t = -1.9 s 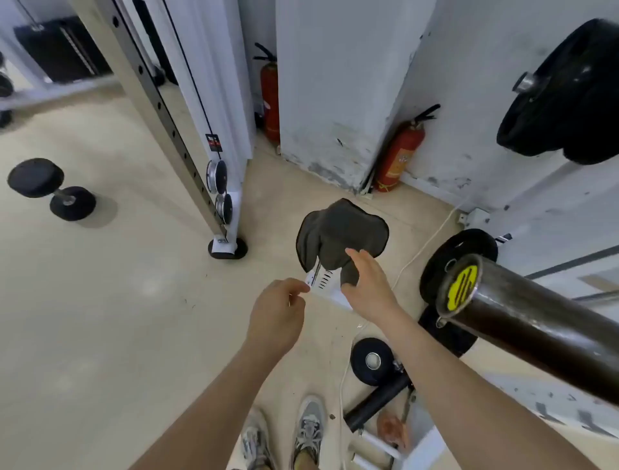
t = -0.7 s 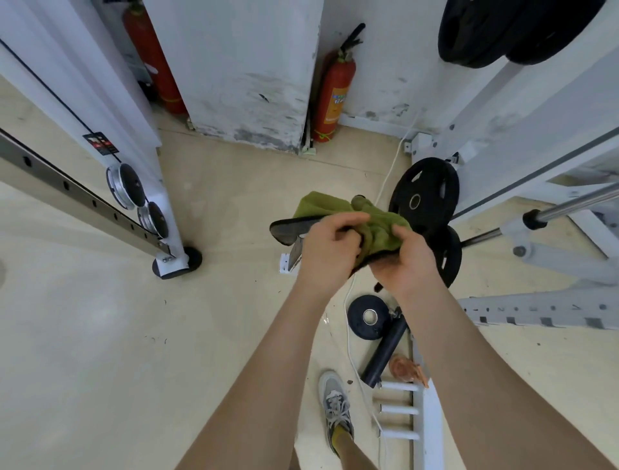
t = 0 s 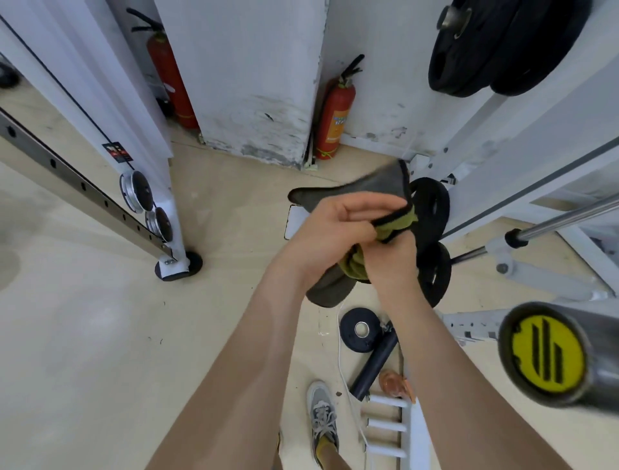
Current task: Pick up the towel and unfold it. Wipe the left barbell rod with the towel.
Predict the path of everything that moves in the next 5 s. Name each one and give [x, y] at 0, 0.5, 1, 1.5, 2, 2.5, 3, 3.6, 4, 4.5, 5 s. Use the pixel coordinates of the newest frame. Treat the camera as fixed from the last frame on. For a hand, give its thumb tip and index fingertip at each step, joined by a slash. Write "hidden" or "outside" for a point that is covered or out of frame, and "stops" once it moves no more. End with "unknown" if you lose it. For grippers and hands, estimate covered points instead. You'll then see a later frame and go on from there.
green and gray towel: [372, 228] [411, 291] [461, 429] hidden outside outside outside outside outside outside outside
left hand: [367, 240]/[401, 207] [428, 319]/[409, 297] [400, 423]/[382, 386] unknown
right hand: [361, 230]/[365, 221] [438, 272]/[415, 280] [520, 419]/[497, 424] unknown

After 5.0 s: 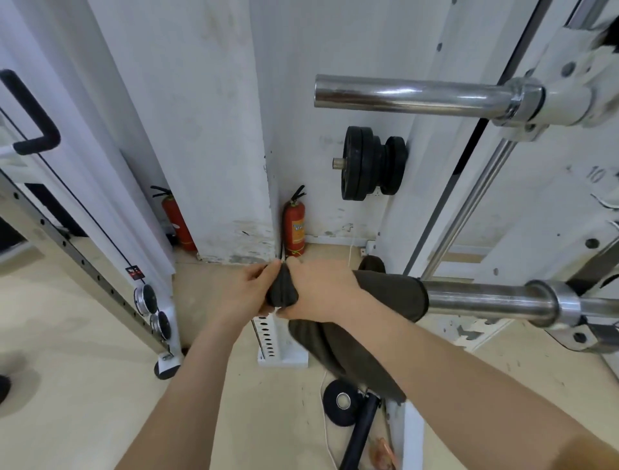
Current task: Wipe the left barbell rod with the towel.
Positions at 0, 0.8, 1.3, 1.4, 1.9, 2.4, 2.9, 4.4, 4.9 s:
green and gray towel: [363, 320] [413, 309] [450, 322] [469, 322] [498, 335] [537, 344] [504, 334] [324, 326] [390, 301]
left hand: [278, 258]/[284, 271] [291, 303]/[292, 278] [401, 313]/[394, 260] [394, 315]/[396, 264] [392, 312]/[386, 287] [409, 323]/[389, 286] [454, 312]/[448, 290] [327, 256]/[307, 267] [473, 272]/[442, 277]
right hand: [277, 311]/[290, 278] [299, 316]/[321, 291] [459, 318]/[475, 285] [457, 314]/[471, 286] [589, 340]/[591, 292] [522, 335]/[515, 307] [517, 327]/[518, 285] [479, 324]/[474, 303] [477, 320]/[475, 305]

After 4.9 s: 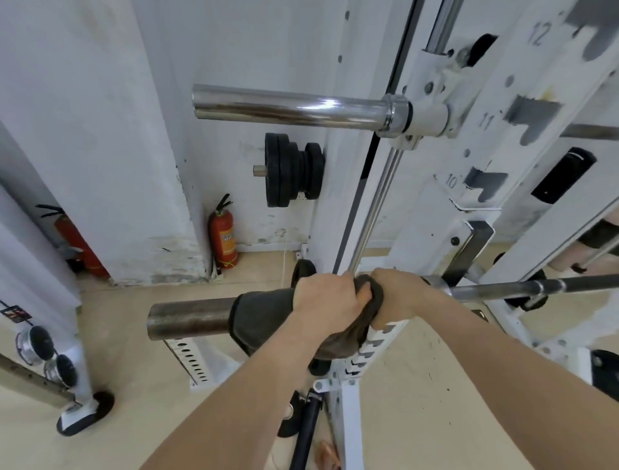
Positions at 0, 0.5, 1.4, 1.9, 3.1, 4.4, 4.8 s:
green and gray towel: [295, 318] [310, 333] [438, 347] [585, 333] [553, 299] [545, 297] [514, 329]
left hand: [366, 279]/[344, 286] [404, 260]/[395, 270] [416, 296]/[415, 293] [552, 287]/[565, 255] [539, 287]/[535, 251] [477, 306]/[464, 288] [466, 306]/[458, 302]
right hand: [375, 324]/[374, 309] [370, 332]/[374, 331] [482, 342]/[476, 355] [606, 355]/[603, 341] [557, 273]/[540, 262] [492, 297]/[489, 292] [468, 299]/[460, 291]

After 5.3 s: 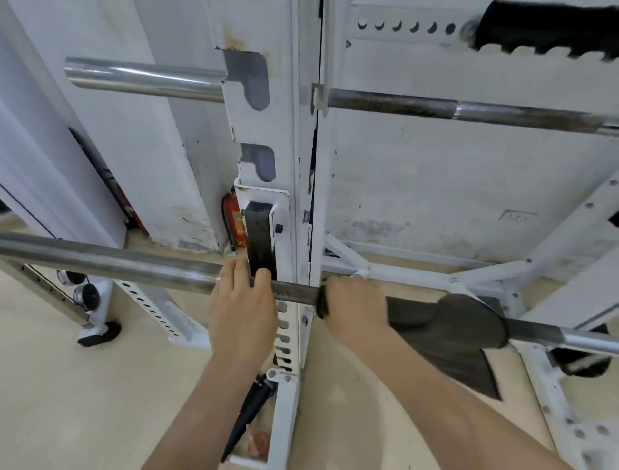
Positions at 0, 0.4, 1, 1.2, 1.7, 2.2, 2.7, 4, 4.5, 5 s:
green and gray towel: [435, 331] [407, 361] [546, 340] outside outside outside outside outside outside outside
left hand: [262, 303]/[260, 293] [351, 333]/[357, 305] [491, 343]/[510, 307] outside [601, 348]/[612, 340] [570, 368]/[577, 346] outside outside outside outside
right hand: [337, 301]/[334, 294] [414, 318]/[420, 314] [487, 326]/[479, 321] outside outside outside outside outside outside outside

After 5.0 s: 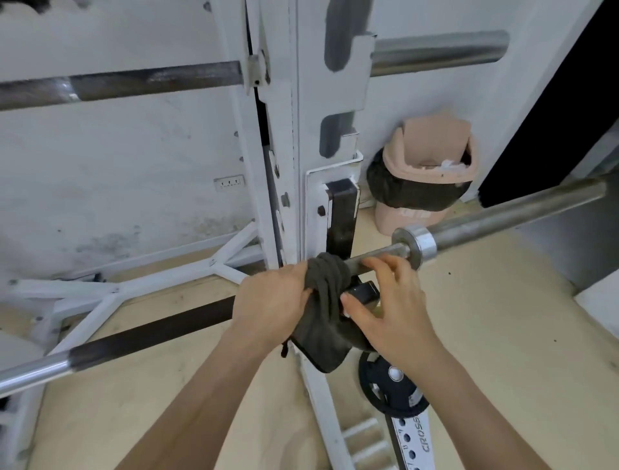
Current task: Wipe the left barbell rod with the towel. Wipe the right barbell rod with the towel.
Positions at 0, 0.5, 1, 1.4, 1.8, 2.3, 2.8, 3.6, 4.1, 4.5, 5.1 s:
green and gray towel: [327, 310] [352, 301] [407, 250] [425, 258] [403, 261] [409, 331] [491, 372] [531, 360] [595, 90] [484, 273] [438, 279]
left hand: [313, 272]/[307, 263] [334, 255]/[357, 188] [277, 294]/[260, 313] [266, 289]/[265, 288] [265, 279]/[261, 288] [287, 283]/[294, 260] [452, 333]/[460, 333] outside/[601, 286] outside [439, 202]/[432, 175] [432, 266]/[400, 219]
right hand: [343, 296]/[358, 263] [379, 231]/[377, 183] [364, 248]/[379, 217] [363, 239]/[363, 242] [386, 248]/[385, 241] [422, 327]/[421, 335] [540, 254]/[505, 258] [534, 358]/[510, 332] [559, 182]/[554, 165] [495, 279]/[507, 290] [417, 258]/[406, 216]

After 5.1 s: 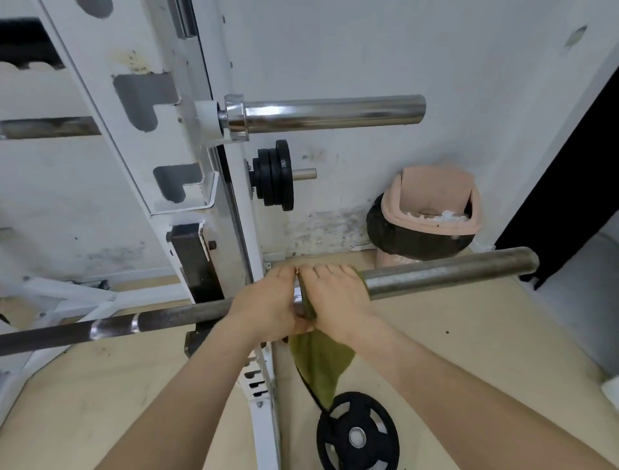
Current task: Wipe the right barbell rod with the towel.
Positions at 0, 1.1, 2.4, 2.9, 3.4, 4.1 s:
green and gray towel: [324, 339] [427, 300] [416, 303] [322, 342] [408, 307] [496, 290]
left hand: [313, 324]/[299, 270] [316, 302]/[324, 280] [330, 302]/[328, 290] [304, 311]/[303, 280] [312, 295]/[305, 279] [332, 283]/[319, 294]
right hand: [307, 314]/[302, 269] [423, 313]/[441, 269] [443, 271]/[422, 257] [343, 290]/[311, 291] [424, 258]/[421, 268] [400, 250]/[405, 263]

